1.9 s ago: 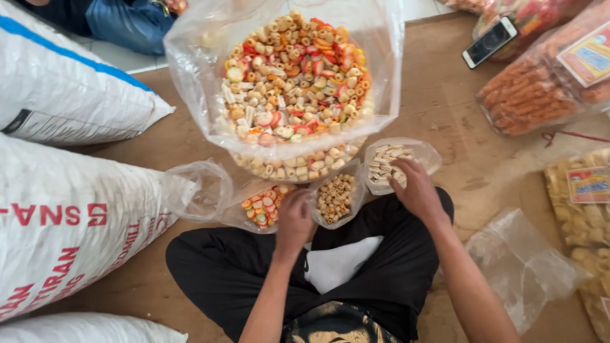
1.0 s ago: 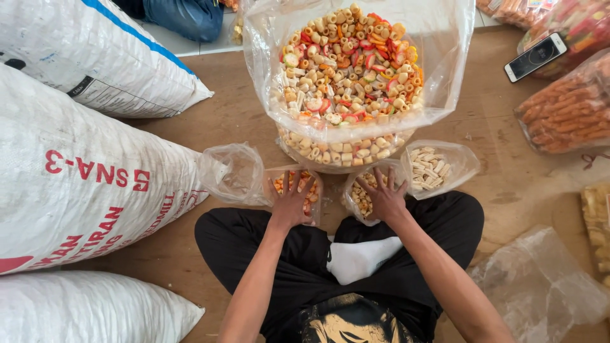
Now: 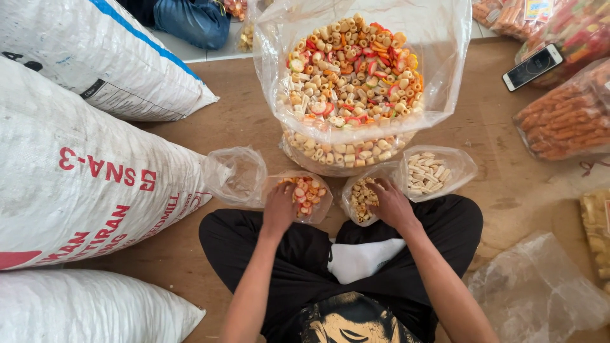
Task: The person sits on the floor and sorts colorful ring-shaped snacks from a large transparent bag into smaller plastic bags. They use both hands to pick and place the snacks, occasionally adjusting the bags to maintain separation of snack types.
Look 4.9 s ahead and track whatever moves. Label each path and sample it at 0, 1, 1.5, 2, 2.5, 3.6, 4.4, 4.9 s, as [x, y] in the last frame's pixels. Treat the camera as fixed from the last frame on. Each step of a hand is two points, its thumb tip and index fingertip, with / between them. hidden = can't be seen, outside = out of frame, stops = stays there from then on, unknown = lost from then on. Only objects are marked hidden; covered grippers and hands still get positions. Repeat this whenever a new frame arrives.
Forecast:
red round snack slice: hidden hidden hidden hidden [348, 65] [287, 182] hidden hidden
orange round snack slice: hidden hidden hidden hidden [362, 53] [297, 181] hidden hidden
left hand: [296, 201]/[296, 185] [305, 179]/[311, 171] [359, 78]/[361, 80] [363, 55]/[364, 72] [349, 71]/[344, 73] [283, 185]/[279, 187] [384, 100]/[375, 104] [361, 28]/[370, 39]
right hand: [371, 207]/[366, 184] [366, 194]/[362, 183] [387, 64]/[389, 77] [383, 61]/[378, 68] [367, 48]/[375, 63] [298, 183]/[299, 181] [388, 84]/[389, 76] [407, 49]/[402, 48]

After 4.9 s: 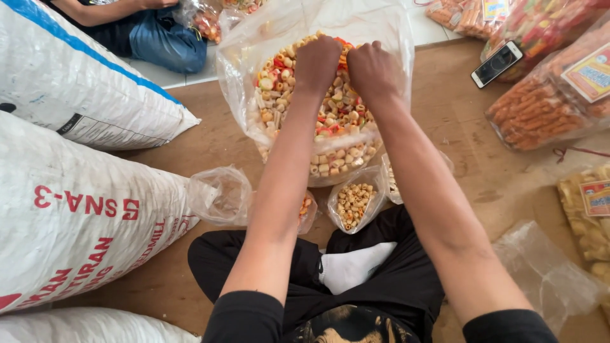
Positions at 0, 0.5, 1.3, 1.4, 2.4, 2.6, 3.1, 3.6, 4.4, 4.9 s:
orange round snack slice: hidden hidden [343, 45] [341, 45] [280, 189] [254, 226] [271, 224] hidden hidden hidden
orange-rimmed snack slice: hidden hidden hidden hidden [319, 130] [305, 211] [290, 216] hidden hidden hidden
left hand: [321, 55]/[330, 66] [334, 58]/[336, 71] [333, 61]/[340, 55] [338, 59]/[331, 68] [283, 192]/[282, 181] [259, 228]/[256, 220] [275, 226]/[274, 218] [279, 218]/[277, 210] [318, 106]/[320, 109] [313, 102]/[316, 103]
right hand: [366, 72]/[362, 71] [361, 65]/[355, 76] [346, 69]/[350, 77] [348, 70]/[350, 76] [315, 142]/[320, 123] [306, 225]/[309, 203] [294, 222]/[292, 212] [289, 218]/[286, 207] [329, 111]/[336, 107] [334, 108]/[336, 108]

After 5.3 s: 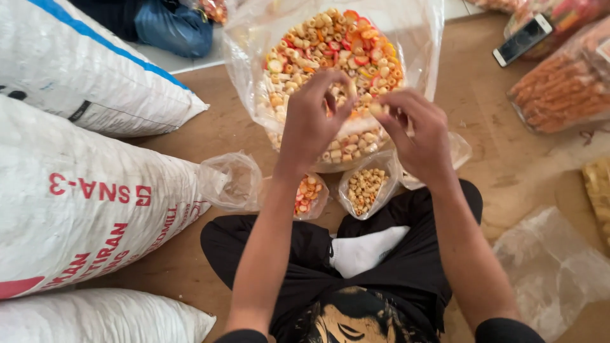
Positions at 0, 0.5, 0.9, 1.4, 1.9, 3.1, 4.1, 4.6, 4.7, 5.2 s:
beige ring snack: [351, 89] [358, 210] [374, 190] hidden hidden hidden hidden hidden hidden hidden
beige ring snack: [376, 109] [388, 203] [380, 183] hidden hidden hidden hidden hidden hidden hidden
left hand: [357, 96]/[351, 83] [362, 217]/[361, 206] [371, 196]/[375, 188] [368, 194]/[369, 182] [315, 209]/[315, 194] [314, 66]/[317, 83] [363, 206]/[362, 195] [363, 194]/[364, 184] [365, 197]/[368, 186] [350, 110]/[355, 100]
right hand: [371, 114]/[374, 101] [390, 205]/[388, 201] [382, 188]/[380, 181] [384, 189]/[383, 178] [385, 176]/[383, 164] [340, 76]/[338, 77] [373, 200]/[374, 195] [377, 189]/[378, 182] [380, 192]/[379, 185] [361, 126]/[362, 118]

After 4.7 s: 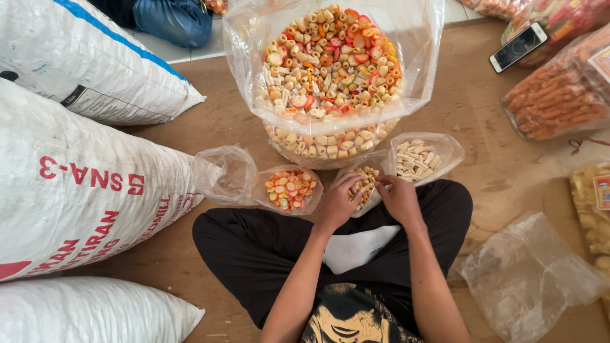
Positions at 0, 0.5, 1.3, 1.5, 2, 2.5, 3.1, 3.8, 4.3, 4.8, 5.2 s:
beige ring snack: hidden hidden hidden hidden [333, 82] [354, 209] [345, 208] [345, 211] hidden hidden hidden
beige ring snack: hidden hidden hidden hidden [382, 105] [373, 199] [367, 202] [365, 194] hidden hidden hidden
left hand: [363, 189]/[366, 179] [355, 97]/[361, 88] [334, 61]/[335, 69] [332, 63]/[332, 70] [331, 85]/[330, 86] [355, 216]/[355, 210] [347, 212]/[343, 207] [346, 212]/[344, 206] [355, 191]/[351, 183] [349, 168]/[348, 158] [266, 129]/[272, 119]
right hand: [378, 186]/[377, 179] [365, 114]/[366, 106] [349, 66]/[347, 71] [351, 70]/[348, 73] [381, 108]/[384, 111] [373, 204]/[375, 199] [369, 208]/[370, 200] [367, 197]/[366, 186] [377, 194]/[377, 182] [352, 127]/[352, 116] [295, 77]/[293, 75]

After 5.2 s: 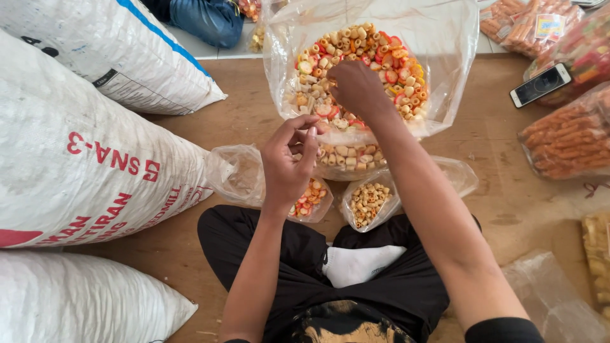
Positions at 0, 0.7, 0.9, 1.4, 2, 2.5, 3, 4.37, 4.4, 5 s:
beige ring snack: hidden hidden [360, 73] [392, 122] [384, 202] hidden hidden hidden hidden hidden
beige ring snack: hidden hidden hidden hidden hidden hidden hidden [401, 89] [405, 91] [405, 189]
left hand: [313, 130]/[319, 122] [316, 78]/[328, 82] [321, 88]/[328, 90] [328, 79]/[333, 83] [373, 217]/[375, 210] [378, 205]/[382, 201] [377, 181]/[382, 169] [338, 86]/[342, 88] [338, 86]/[341, 88] [351, 91]/[348, 84]
right hand: [333, 87]/[330, 84] [356, 79]/[365, 79] [362, 78]/[371, 82] [389, 128]/[394, 123] [384, 202]/[387, 200] [393, 198]/[394, 194] [392, 153]/[394, 139] [400, 100]/[406, 84] [405, 102]/[410, 86] [402, 194]/[407, 185]

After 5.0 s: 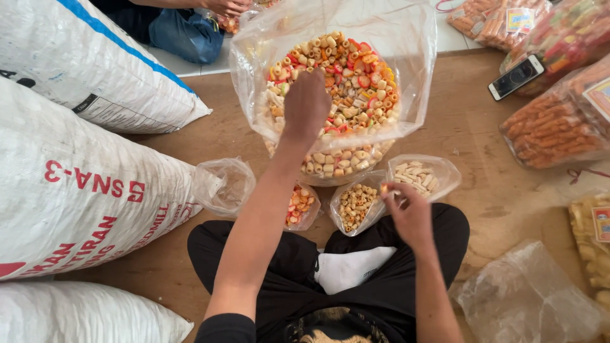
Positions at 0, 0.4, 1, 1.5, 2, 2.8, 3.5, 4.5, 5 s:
beige ring snack: hidden [350, 183] [352, 213] hidden hidden hidden hidden hidden hidden
left hand: [323, 97]/[319, 91] [349, 186]/[351, 180] [354, 213]/[354, 211] [352, 211]/[351, 201] [354, 209]/[357, 196] [308, 104]/[311, 110] [306, 107]/[302, 102] [360, 217]/[359, 211] [363, 211]/[367, 203]
right hand: [381, 194]/[385, 185] [371, 205]/[371, 196] [371, 201]/[371, 191] [368, 203]/[367, 191] [320, 111]/[317, 101] [314, 85]/[316, 92] [316, 83]/[320, 80] [372, 201]/[374, 191] [384, 199]/[386, 186]

